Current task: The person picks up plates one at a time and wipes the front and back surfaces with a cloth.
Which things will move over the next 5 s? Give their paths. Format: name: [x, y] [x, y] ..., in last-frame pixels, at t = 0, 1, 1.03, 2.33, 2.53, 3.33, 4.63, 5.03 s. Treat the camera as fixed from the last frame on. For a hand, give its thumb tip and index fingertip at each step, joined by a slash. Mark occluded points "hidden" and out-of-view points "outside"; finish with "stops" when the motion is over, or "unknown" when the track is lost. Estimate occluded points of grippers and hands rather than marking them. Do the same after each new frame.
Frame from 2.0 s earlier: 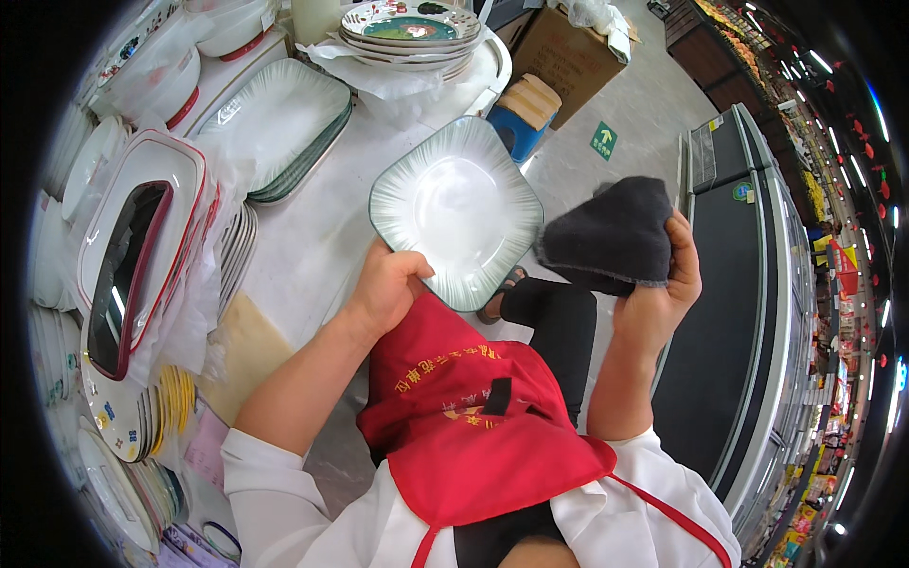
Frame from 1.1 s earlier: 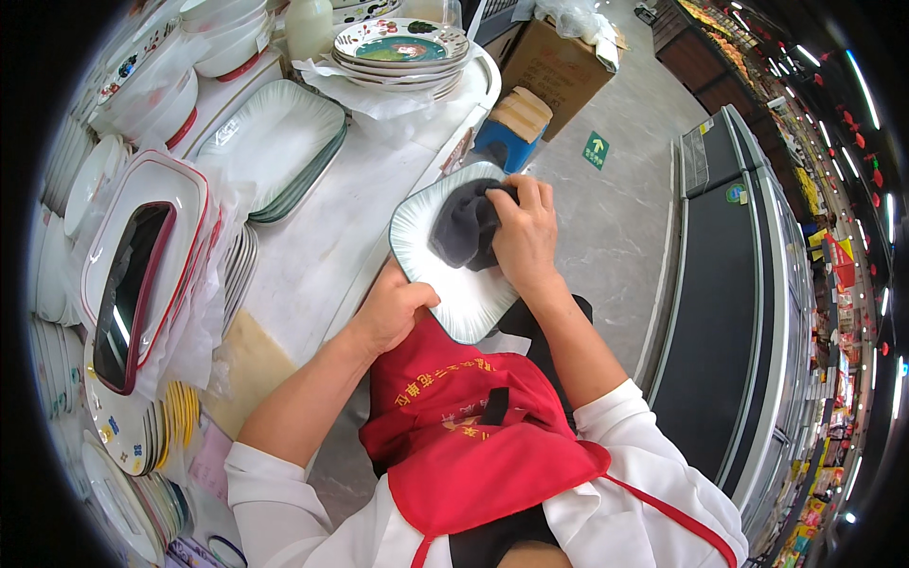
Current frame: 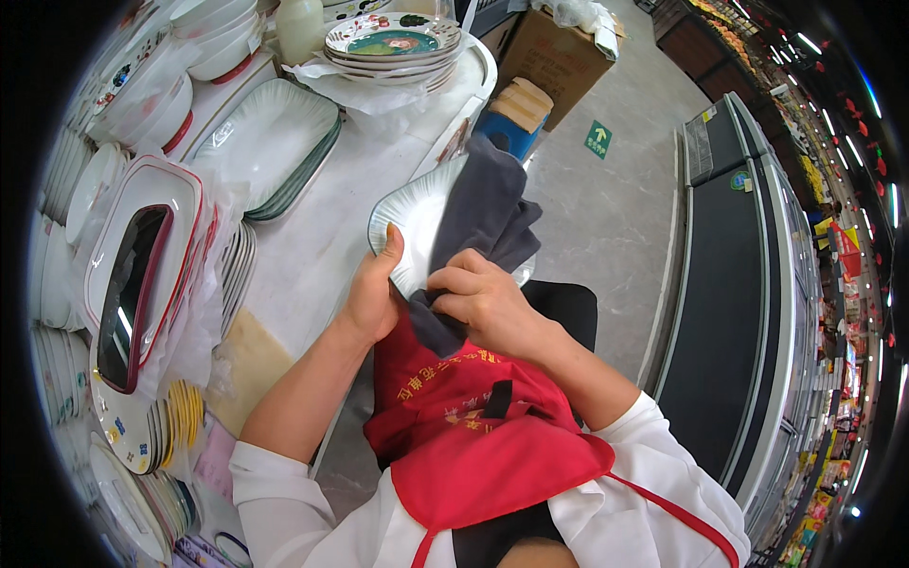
square white plate with green rim: [447, 234] [440, 221] [440, 223] [449, 205] [447, 205] [473, 248] [438, 225] [407, 245]
dark gray cloth: [476, 234] [578, 208] [549, 211] [585, 259] [578, 233] [462, 281] [512, 253] [621, 266]
left hand: [395, 226]/[433, 224] [414, 265]/[426, 223] [413, 267]/[426, 226] [412, 265]/[419, 216] [416, 265]/[422, 218] [431, 266]/[457, 243] [417, 264]/[424, 224] [380, 288]/[395, 245]
right hand: [458, 315]/[445, 305] [614, 191]/[620, 161] [577, 200]/[580, 167] [614, 238]/[614, 226] [605, 214]/[609, 200] [503, 183]/[527, 175] [537, 259]/[535, 255] [651, 254]/[632, 237]

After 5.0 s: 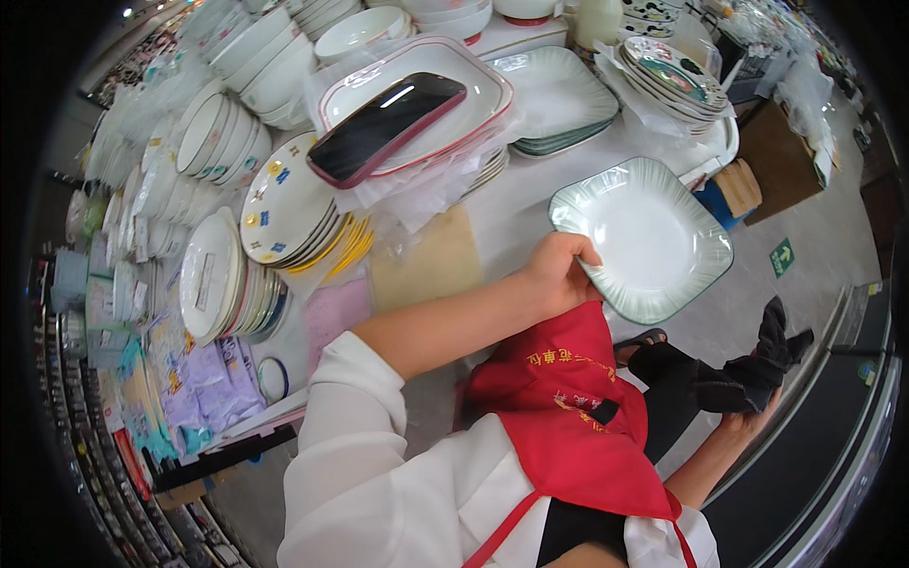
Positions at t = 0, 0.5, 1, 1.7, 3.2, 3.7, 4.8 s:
square white plate with green rim: [641, 239] [460, 284] [441, 280] [458, 290] stops
square white plate with green rim: [551, 94] [551, 94] [551, 94] [551, 94] [603, 326] [658, 382] [638, 372]
dark gray cloth: [753, 369] [713, 360] [708, 365] [704, 371] hidden hidden [685, 341]
left hand: [594, 259]/[616, 237] [409, 304]/[432, 282] [383, 295]/[392, 282] [574, 170]/[575, 159] [631, 398]/[626, 392] [610, 416]/[633, 361] [600, 425]/[632, 360]
right hand: [779, 374]/[774, 350] [750, 359]/[744, 339] [746, 365]/[738, 345] [739, 372]/[734, 351] [695, 344]/[660, 326] [711, 398]/[703, 357] [679, 366]/[689, 334]

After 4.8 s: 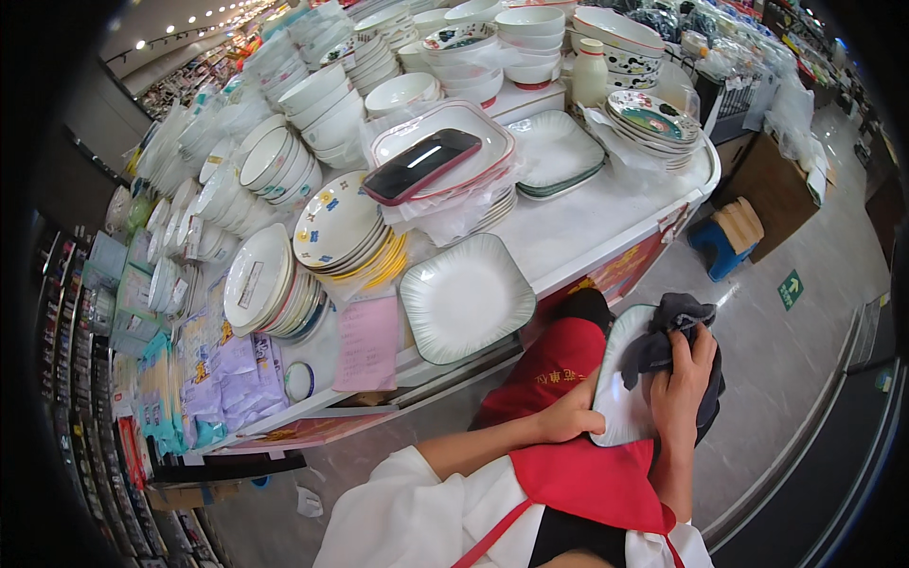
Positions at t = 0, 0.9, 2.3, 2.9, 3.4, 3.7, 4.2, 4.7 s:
square white plate with green rim: [633, 375] [639, 374] [600, 334] [589, 338] [601, 349] [606, 392] [598, 364] [589, 321]
dark gray cloth: [673, 341] [643, 371] [591, 374] [677, 339] [696, 354] [692, 335] [700, 355] [671, 400]
left hand: [600, 425]/[628, 366] [576, 423]/[606, 389] [555, 341]/[592, 343] [559, 394]/[585, 345] [565, 392]/[590, 356] [576, 411]/[608, 378] [573, 390]/[596, 349] [605, 359]/[621, 348]
right hand: [671, 365]/[675, 333] [603, 376]/[603, 351] [588, 412]/[583, 391] [680, 357]/[693, 330] [695, 360]/[697, 339] [687, 369]/[694, 348] [706, 348]/[710, 330] [643, 415]/[661, 405]

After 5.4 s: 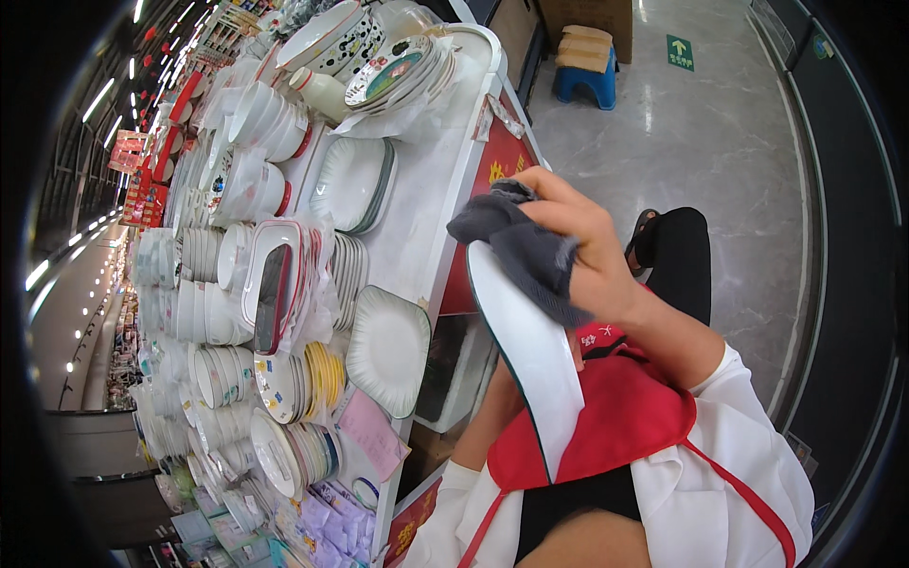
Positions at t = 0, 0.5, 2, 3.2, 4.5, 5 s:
square white plate with green rim: [528, 348] [446, 382] [439, 319] [474, 315] [402, 342] [384, 345]
dark gray cloth: [520, 250] [504, 276] [521, 287] [574, 231] [566, 276] [586, 254]
left hand: [542, 331]/[564, 310] [490, 334]/[513, 331] [503, 317]/[516, 334] [405, 369]/[408, 344] [381, 387]/[385, 402] [391, 387]/[393, 387]
right hand: [518, 260]/[505, 234] [507, 284]/[496, 268] [547, 303]/[519, 288] [577, 268]/[569, 253] [579, 250]/[565, 233] [600, 217]/[591, 203]

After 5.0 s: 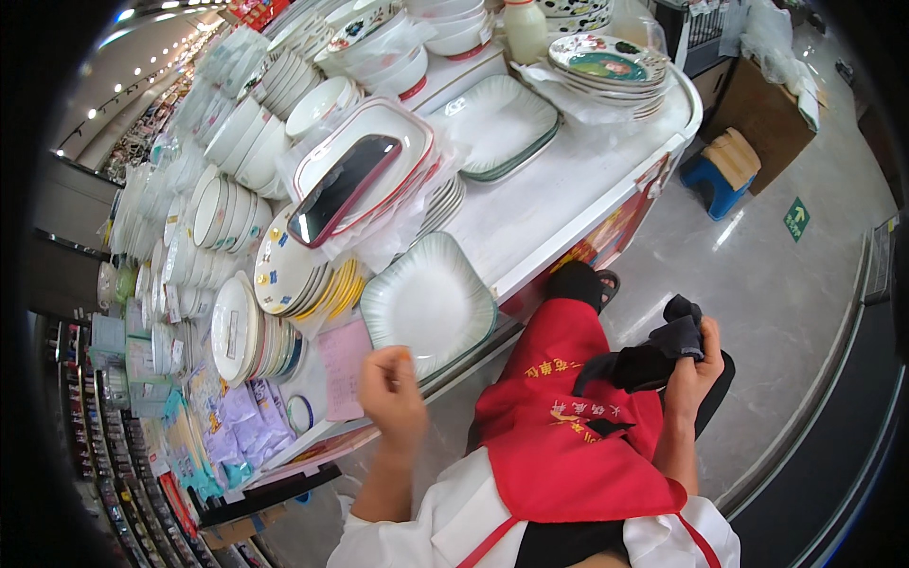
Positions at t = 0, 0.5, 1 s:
dark gray cloth: [653, 352] [647, 337] [563, 297]
left hand: [410, 356]/[410, 356] [637, 350]/[637, 305] [558, 287]/[566, 274]
right hand: [685, 332]/[687, 316] [648, 355]/[655, 323] [570, 209]/[569, 198]

